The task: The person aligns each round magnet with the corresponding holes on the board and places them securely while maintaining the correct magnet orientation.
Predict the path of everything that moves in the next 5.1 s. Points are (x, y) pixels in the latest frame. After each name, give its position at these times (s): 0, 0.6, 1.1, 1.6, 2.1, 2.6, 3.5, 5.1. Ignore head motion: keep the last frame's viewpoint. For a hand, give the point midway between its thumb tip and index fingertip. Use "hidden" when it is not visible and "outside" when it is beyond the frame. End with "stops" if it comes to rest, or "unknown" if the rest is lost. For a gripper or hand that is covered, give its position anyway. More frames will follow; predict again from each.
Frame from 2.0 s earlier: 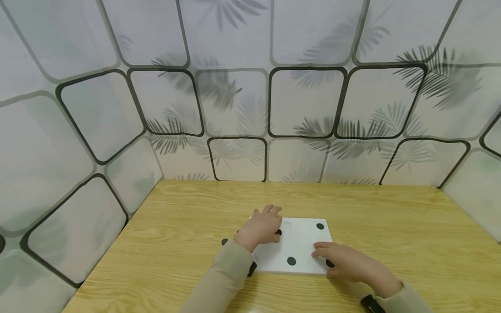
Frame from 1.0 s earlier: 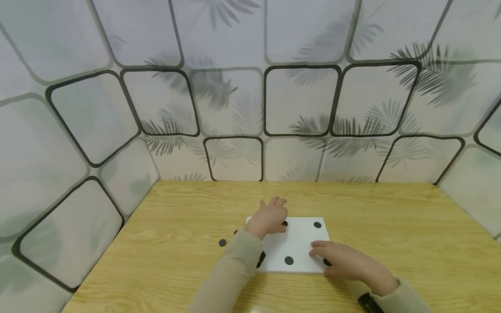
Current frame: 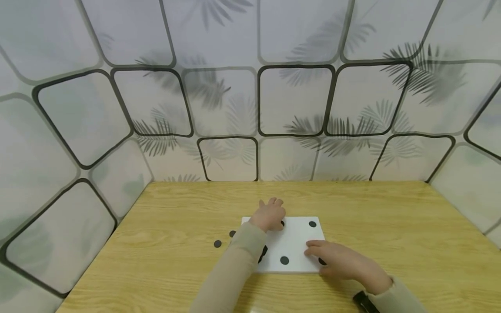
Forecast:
left hand: (280, 223) (280, 222) (280, 223) (274, 223) (262, 225) (248, 227) (236, 233) (232, 237)

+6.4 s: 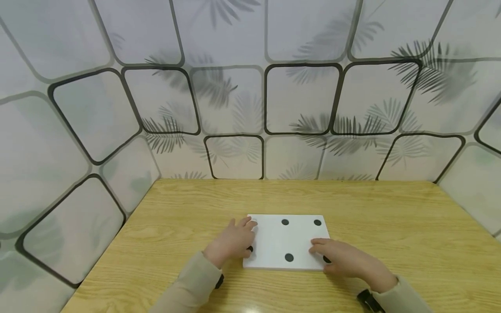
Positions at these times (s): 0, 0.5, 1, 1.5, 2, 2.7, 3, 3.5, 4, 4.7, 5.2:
left hand: (251, 247) (253, 250) (254, 253) (254, 252) (252, 254) (253, 253) (251, 250) (230, 244) (222, 245) stops

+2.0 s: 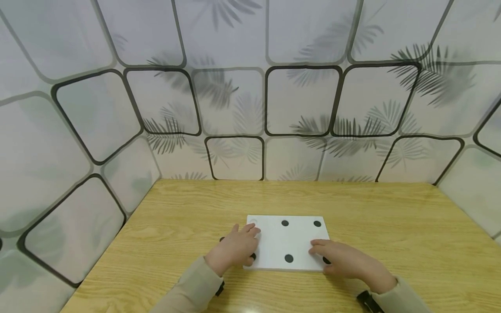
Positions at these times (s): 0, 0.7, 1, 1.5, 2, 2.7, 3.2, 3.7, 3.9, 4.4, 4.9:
round black magnet: (222, 239) (222, 239) (222, 239) (222, 239) (222, 239) (224, 240) (225, 239) (231, 234) (235, 231) (244, 223) (252, 221)
left hand: (252, 254) (253, 254) (251, 250) (231, 245) (222, 245) (220, 244) (223, 242) (229, 237) (233, 233) (241, 225) (249, 222)

